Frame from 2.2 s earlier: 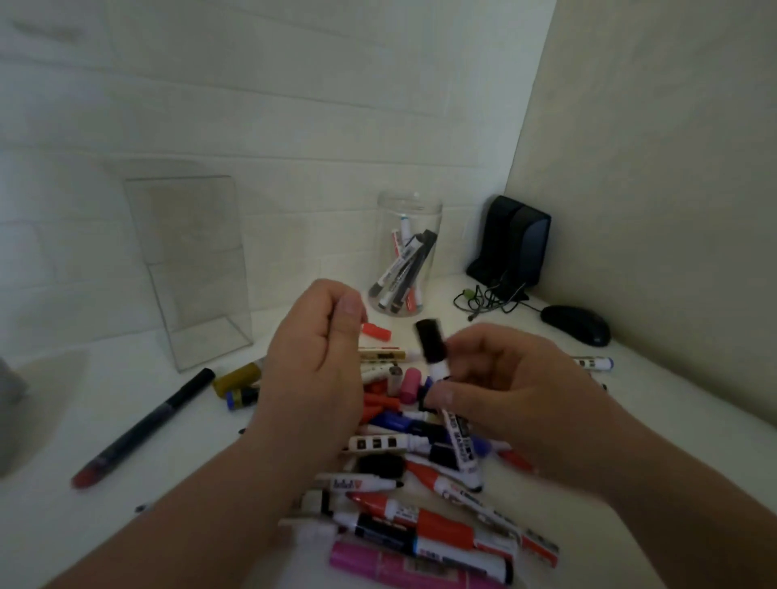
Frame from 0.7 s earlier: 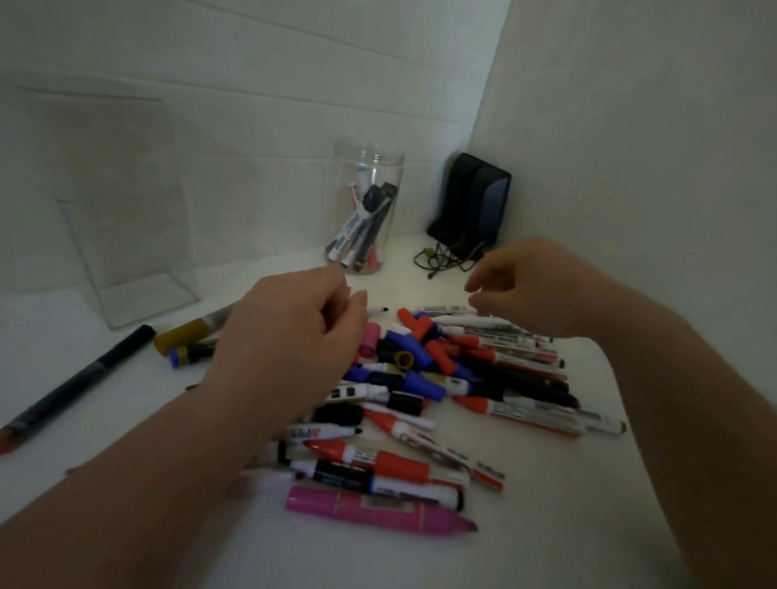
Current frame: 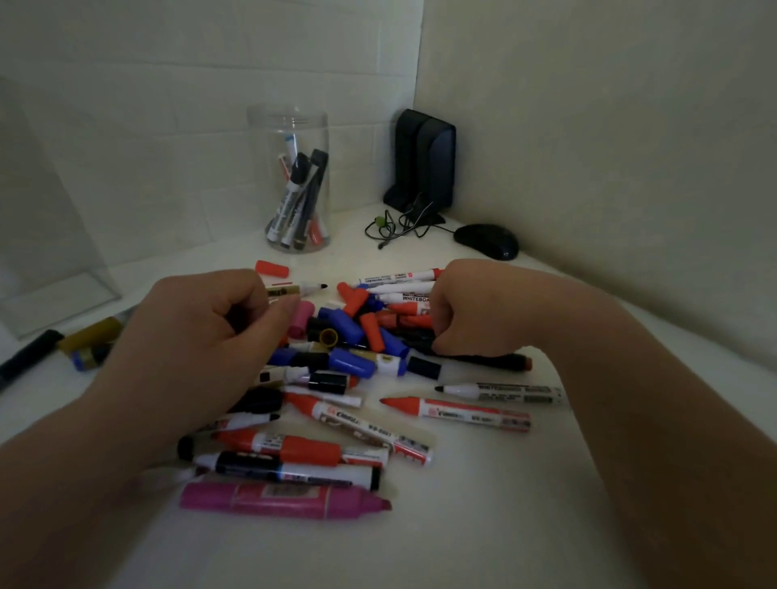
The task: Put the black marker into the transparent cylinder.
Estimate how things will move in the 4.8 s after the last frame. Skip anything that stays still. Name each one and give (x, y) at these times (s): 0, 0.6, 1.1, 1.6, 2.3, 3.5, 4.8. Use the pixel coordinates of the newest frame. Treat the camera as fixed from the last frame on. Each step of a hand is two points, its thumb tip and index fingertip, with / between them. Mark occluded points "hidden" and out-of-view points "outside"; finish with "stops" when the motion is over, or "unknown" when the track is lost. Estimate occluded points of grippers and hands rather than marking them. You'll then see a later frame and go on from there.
all-black marker: (480, 358) (474, 325) (491, 307) (393, 285) (375, 313) (355, 329) (338, 324)
black marker cap: (422, 367) (422, 367) (415, 310) (281, 290) (284, 307) (255, 318) (263, 296)
left hand: (295, 300)/(259, 341) (448, 346)/(456, 351) (408, 308)/(438, 298) (274, 309)/(291, 269) (290, 315)/(301, 295) (285, 287)/(280, 340) (289, 300)/(302, 311)
right hand: (430, 346)/(440, 340) (445, 319)/(457, 311) (468, 289)/(478, 288) (365, 275)/(357, 264) (352, 329)/(318, 296) (324, 350)/(293, 320) (312, 335)/(285, 292)

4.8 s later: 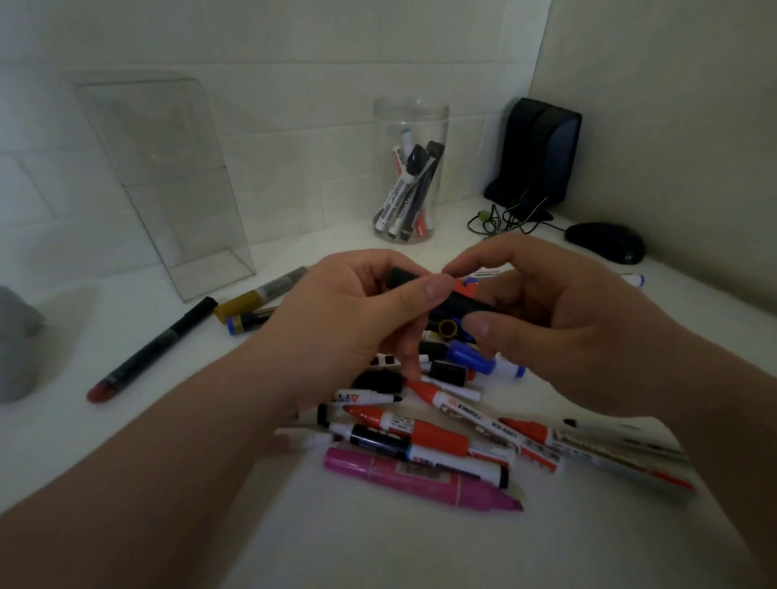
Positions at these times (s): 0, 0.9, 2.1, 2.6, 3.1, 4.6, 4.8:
all-black marker: (492, 316) (572, 371) (539, 313) (484, 321) (488, 313) (519, 320) (527, 319)
black marker cap: (407, 282) (371, 320) (372, 312) (367, 293) (389, 319) hidden hidden
black marker cap: (379, 381) (379, 381) (403, 272) (395, 262) (416, 272) (423, 308) (425, 310)
left hand: (446, 288)/(446, 300) (410, 325)/(430, 323) (402, 278)/(406, 288) (392, 259)/(393, 265) (422, 283)/(436, 279) (470, 314)/(472, 315) (462, 317)/(466, 314)
right hand: (464, 324)/(443, 279) (540, 373)/(543, 360) (478, 330)/(474, 321) (462, 301)/(455, 323) (463, 310)/(454, 316) (481, 345)/(472, 319) (487, 345)/(465, 321)

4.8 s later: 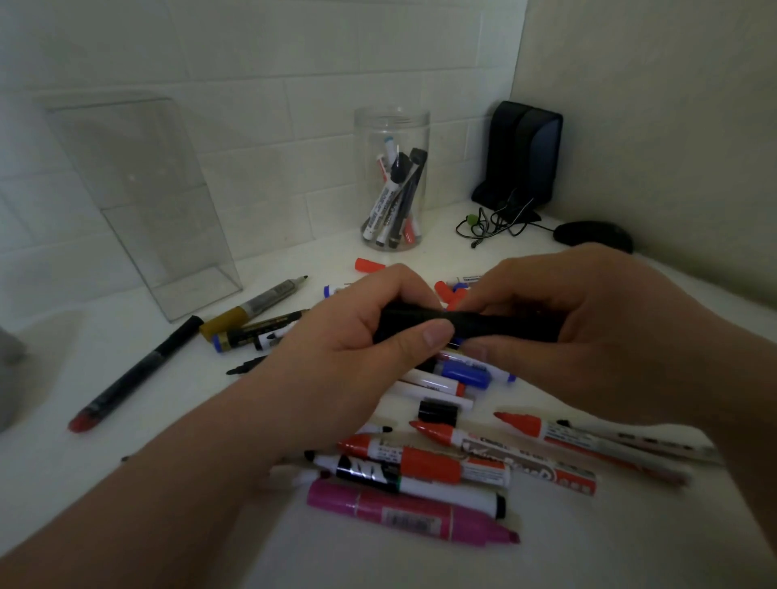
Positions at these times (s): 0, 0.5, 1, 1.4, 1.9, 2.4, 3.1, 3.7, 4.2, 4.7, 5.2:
all-black marker: (510, 327) (528, 308) (513, 321) (521, 319) (586, 364) (585, 387) hidden hidden (587, 387) stops
black marker cap: hidden hidden hidden hidden hidden (374, 387) (380, 372) hidden hidden hidden (379, 393)
black marker cap: (407, 322) (396, 303) (410, 319) (423, 315) (410, 362) (401, 396) (393, 393) hidden hidden hidden (402, 404)
red whiteboard marker: (589, 446) (589, 446) (589, 446) (589, 446) (589, 446) (589, 446) (585, 442) (577, 405) (577, 398) (560, 387) (563, 390)
red marker cap: (431, 465) (431, 465) (431, 465) (431, 465) (431, 465) (431, 465) (431, 465) (431, 465) (436, 469) (411, 504) (409, 486)
left hand: (444, 328)/(449, 324) (438, 322)/(441, 308) (456, 316)/(441, 330) (468, 315)/(455, 325) (427, 314)/(421, 348) (416, 411)/(443, 399) (391, 390)/(435, 361) (454, 449)/(456, 418) (456, 478)/(480, 434) (448, 473)/(469, 434) (410, 480)/(415, 452)
right hand: (471, 355)/(449, 331) (491, 339)/(454, 310) (467, 346)/(433, 324) (489, 332)/(465, 327) (556, 373)/(554, 357) (546, 391)/(545, 374) (510, 421)/(527, 414) (516, 388)/(536, 378) (517, 380)/(533, 372) (513, 361)/(526, 355) (508, 358)/(526, 353)

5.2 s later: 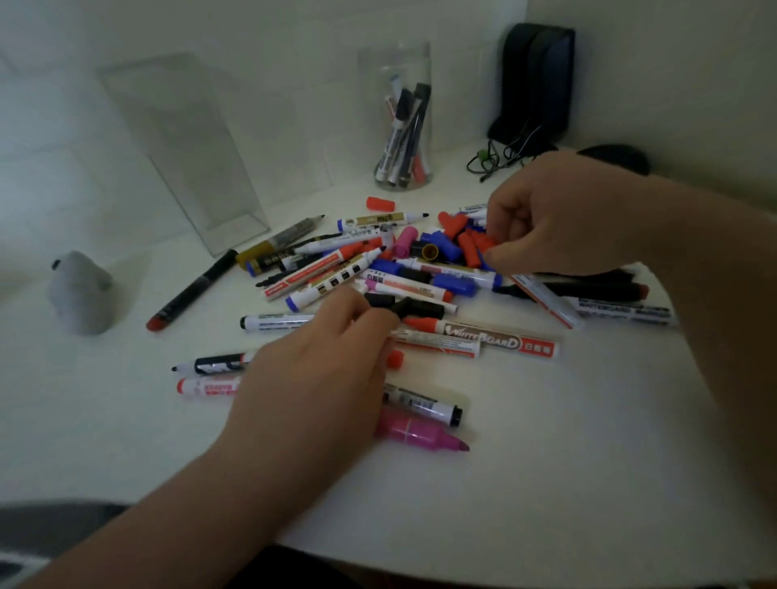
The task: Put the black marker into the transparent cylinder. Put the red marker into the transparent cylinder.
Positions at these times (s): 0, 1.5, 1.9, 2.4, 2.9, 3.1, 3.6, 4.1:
red whiteboard marker: (527, 282) (525, 272) (507, 256) (478, 212) (490, 227) (481, 226) (484, 226) (461, 233)
red marker cap: (393, 358) (488, 384) (328, 131) (381, 179) (421, 209) (415, 204) (407, 227) (401, 200)
left hand: (390, 347)/(397, 332) (462, 384)/(504, 346) (310, 117)/(288, 103) (352, 174)/(360, 158) (391, 199)/(398, 182) (385, 192)/(389, 176) (398, 216)/(414, 208) (413, 190)/(412, 189)
right hand: (481, 259)/(498, 253) (480, 254)/(491, 243) (471, 226)/(481, 222) (433, 187)/(434, 190) (431, 224)/(430, 218) (444, 227)/(413, 203) (434, 224)/(409, 211) (422, 215)/(430, 224)

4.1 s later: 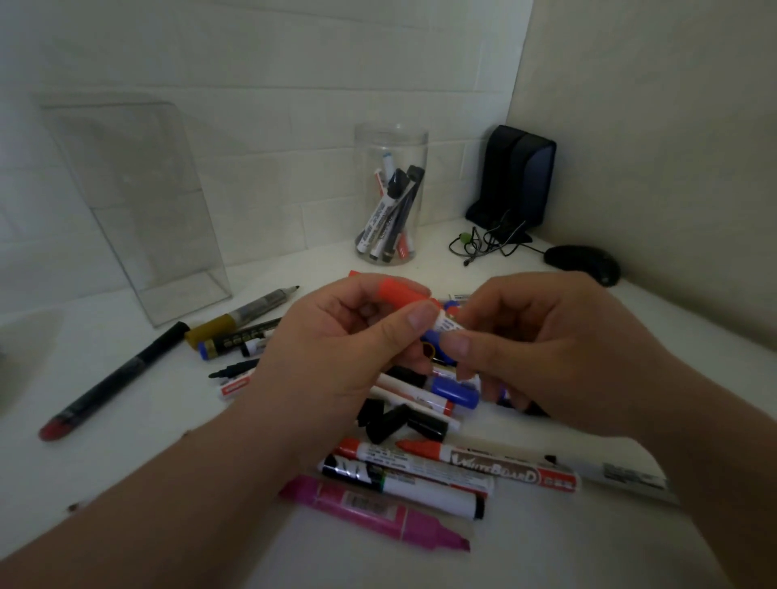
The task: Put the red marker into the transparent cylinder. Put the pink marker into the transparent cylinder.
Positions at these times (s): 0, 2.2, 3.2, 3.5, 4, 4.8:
red whiteboard marker: (467, 340) (370, 213) stops
red marker cap: (406, 299) (379, 188) stops
pink marker: (374, 514) (401, 520) (437, 326) (430, 345) (420, 357) (424, 312)
pink marker cap: hidden (410, 262) (533, 272) (501, 323) (481, 338) (474, 277)
left hand: (442, 311)/(434, 303) outside/(391, 529) (455, 322)/(457, 296) (466, 343)/(469, 315) (457, 360)/(463, 336) (438, 315)/(451, 292)
right hand: (452, 343)/(452, 344) (416, 262)/(401, 248) (551, 263)/(539, 266) (498, 337)/(484, 315) (478, 339)/(456, 336) (447, 300)/(443, 283)

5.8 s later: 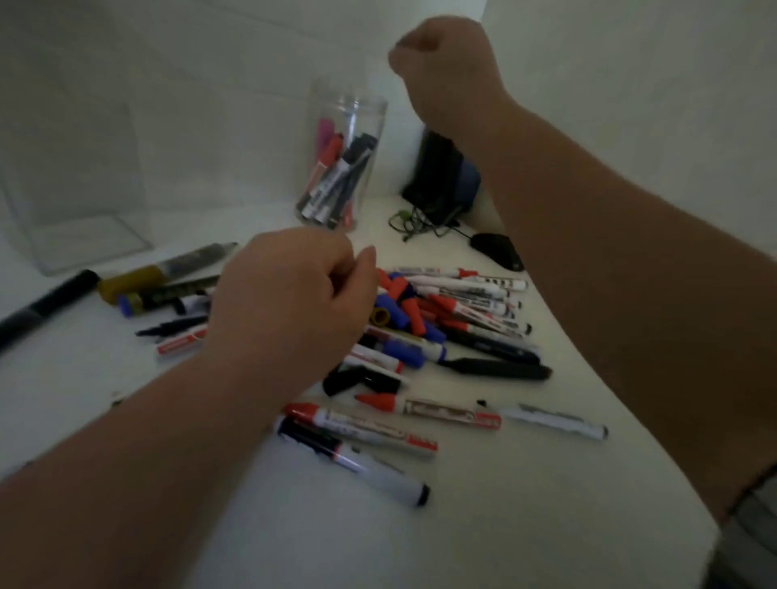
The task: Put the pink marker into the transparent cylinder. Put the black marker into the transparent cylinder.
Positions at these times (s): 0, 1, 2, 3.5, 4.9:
white marker with black tip: (544, 419) (524, 318) (427, 353) (456, 297) (504, 296)
black marker cap: (381, 383) (381, 383) (381, 383) (353, 255) (367, 275)
left hand: (372, 246)/(326, 294) (384, 345)/(399, 342) (305, 225)/(315, 233) (367, 241)/(393, 251) (401, 286)/(409, 257)
right hand: (399, 55)/(399, 70) (521, 332)/(503, 322) (397, 388)/(409, 384) (434, 299)/(419, 309) (483, 322)/(448, 286)

